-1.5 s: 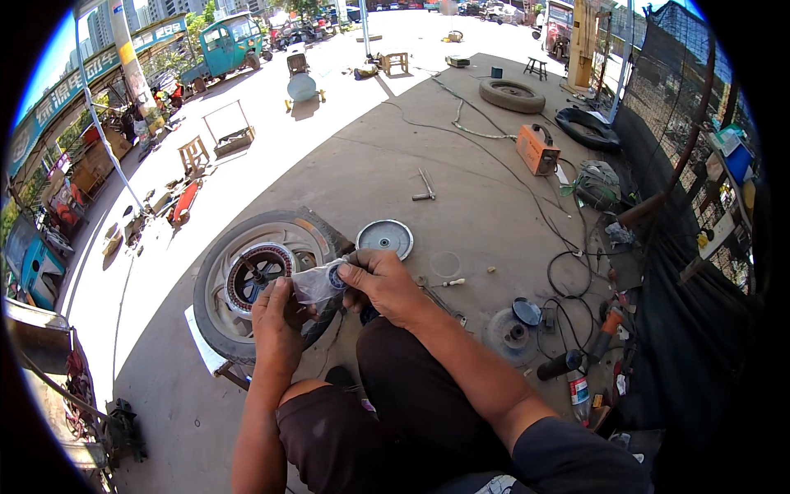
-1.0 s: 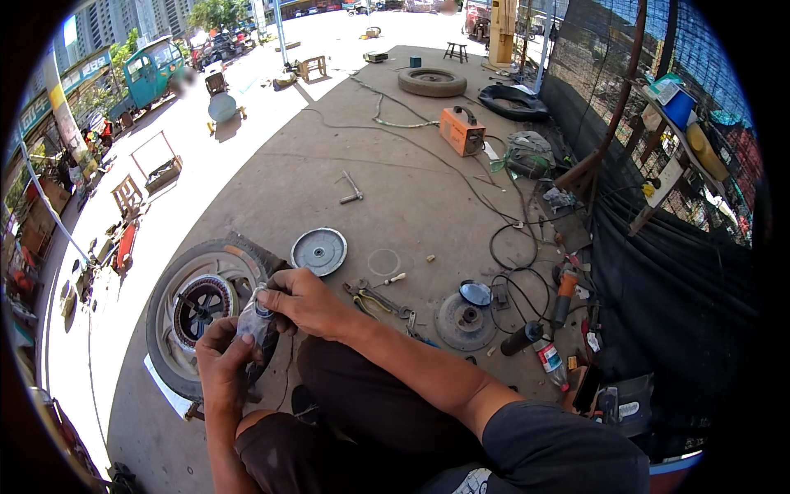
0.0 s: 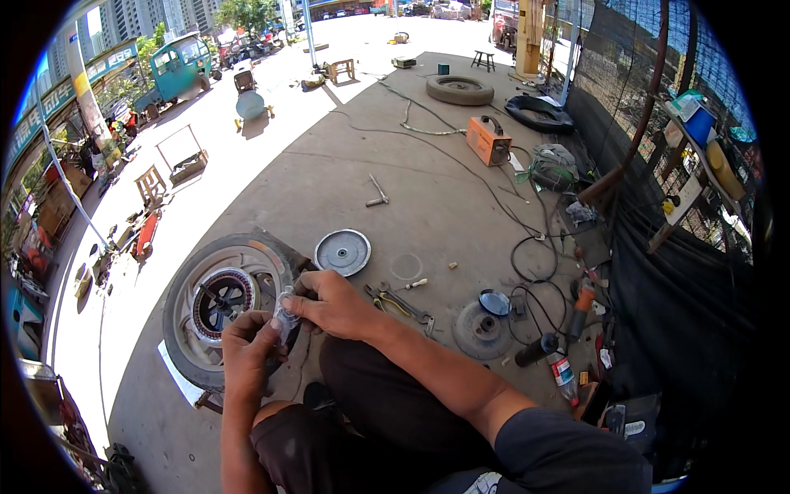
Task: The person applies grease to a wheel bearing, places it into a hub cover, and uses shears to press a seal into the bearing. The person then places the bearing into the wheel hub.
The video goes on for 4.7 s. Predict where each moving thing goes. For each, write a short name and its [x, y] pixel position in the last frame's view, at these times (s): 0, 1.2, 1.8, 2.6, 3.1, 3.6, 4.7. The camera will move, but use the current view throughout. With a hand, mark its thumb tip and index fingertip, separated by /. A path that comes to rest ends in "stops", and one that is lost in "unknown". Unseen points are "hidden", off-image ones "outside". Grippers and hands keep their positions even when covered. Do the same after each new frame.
small steel ball bearing: [288, 305] [292, 309] [297, 302] [288, 307] [279, 325] [263, 312] [255, 341]
small clear plastic bag: [284, 319] [293, 317] [286, 310] [277, 313] [281, 299] [300, 364] hidden
left hand: [276, 321]/[276, 323] [290, 332]/[287, 328] [272, 316]/[276, 318] [244, 299]/[284, 304] [249, 301]/[285, 305] [246, 306]/[266, 292] [254, 336]/[253, 331]
right hand: [285, 302]/[293, 306] [286, 303]/[294, 306] [297, 288]/[300, 304] [293, 304]/[293, 298] [295, 284]/[298, 281] [312, 377]/[305, 353] [455, 357]/[459, 357]

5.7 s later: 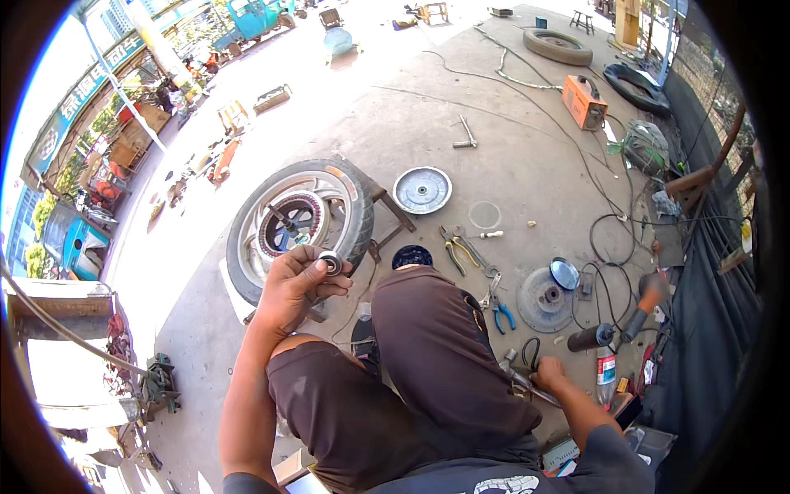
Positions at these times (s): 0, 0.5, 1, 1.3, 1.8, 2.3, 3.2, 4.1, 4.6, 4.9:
small steel ball bearing: [330, 263] [319, 269] [291, 275] [281, 252] [287, 213] [287, 194] [300, 202] [298, 199] [298, 199] [308, 207]
large black shears: [532, 361] [536, 341] [518, 360] [522, 289] [392, 125] [363, 160] [370, 170] [362, 174] [369, 169] [373, 168]
left hand: [325, 260]/[332, 258] [314, 266]/[323, 263] [285, 271]/[294, 267] [273, 248]/[284, 248] [275, 217]/[294, 206] [274, 196]/[293, 191] [280, 201]/[304, 194] [278, 200]/[299, 193] [284, 201]/[301, 193] [315, 214]/[302, 203]
right hand: [531, 377]/[540, 369] [536, 354]/[548, 343] [514, 357]/[515, 359] [522, 282]/[515, 279] [397, 120]/[384, 129] [356, 159]/[351, 172] [354, 180]/[354, 187] [347, 187]/[350, 192] [356, 178]/[360, 186] [360, 178]/[362, 186]

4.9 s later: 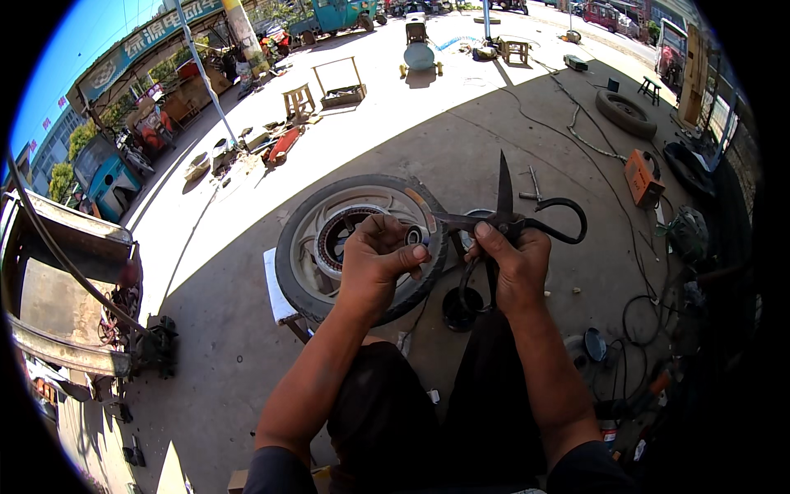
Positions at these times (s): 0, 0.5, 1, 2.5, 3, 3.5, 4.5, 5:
large black shears: [505, 224] [495, 229] [490, 231] [487, 230] [483, 233] [484, 233] [480, 231] [478, 229]
left hand: [424, 248]/[407, 230] [419, 238]/[411, 218] [414, 241]/[410, 221] [416, 244]/[409, 217] [414, 250]/[414, 226] [416, 249]/[418, 226] [414, 241]/[413, 220] [411, 235]/[413, 219]
right hand: [482, 227]/[479, 234] [474, 231]/[470, 240] [469, 234]/[465, 242] [466, 235]/[464, 248] [466, 240]/[462, 247] [466, 237]/[463, 247] [461, 233]/[458, 244] [459, 233]/[456, 241]

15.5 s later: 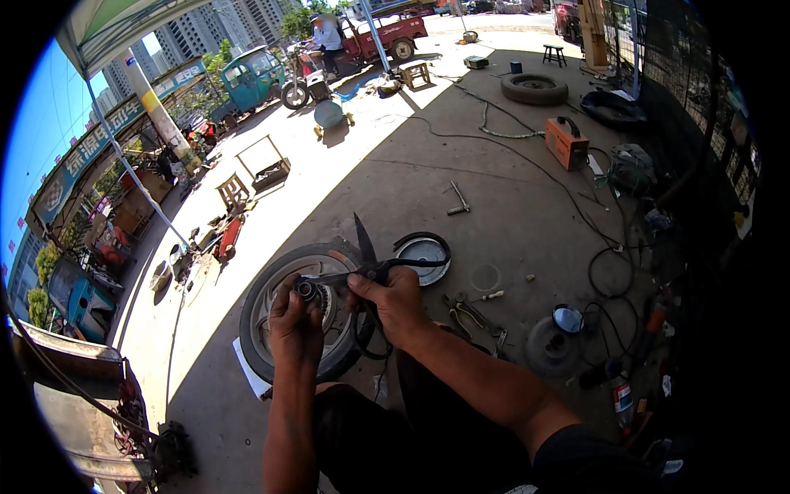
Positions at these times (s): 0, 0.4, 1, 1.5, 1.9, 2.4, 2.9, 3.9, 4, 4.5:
small steel ball bearing: [306, 289] [304, 289] [299, 294] [308, 291] [308, 292] [317, 294] [320, 298] [315, 296] stops
large black shears: [372, 272] [382, 268] [516, 306] hidden hidden hidden hidden hidden hidden hidden
black rubber seal ring: hidden hidden hidden hidden hidden hidden [322, 295] [330, 282] [335, 281] [345, 280]
left hand: [294, 292]/[297, 274] [293, 294]/[294, 276] [288, 298]/[289, 281] [299, 295]/[300, 278] [295, 299]/[297, 280] [306, 300]/[307, 280] [314, 300]/[314, 281] [305, 300]/[307, 281] [300, 299]/[303, 282] [298, 300]/[302, 282]
right hand: [352, 276]/[348, 288] [364, 268]/[361, 282] [501, 308]/[506, 308] [530, 407]/[542, 394] [526, 380]/[534, 373] [348, 275]/[350, 263] [326, 296]/[322, 278] [339, 284]/[337, 274] [344, 283]/[341, 273] [356, 280]/[351, 273]

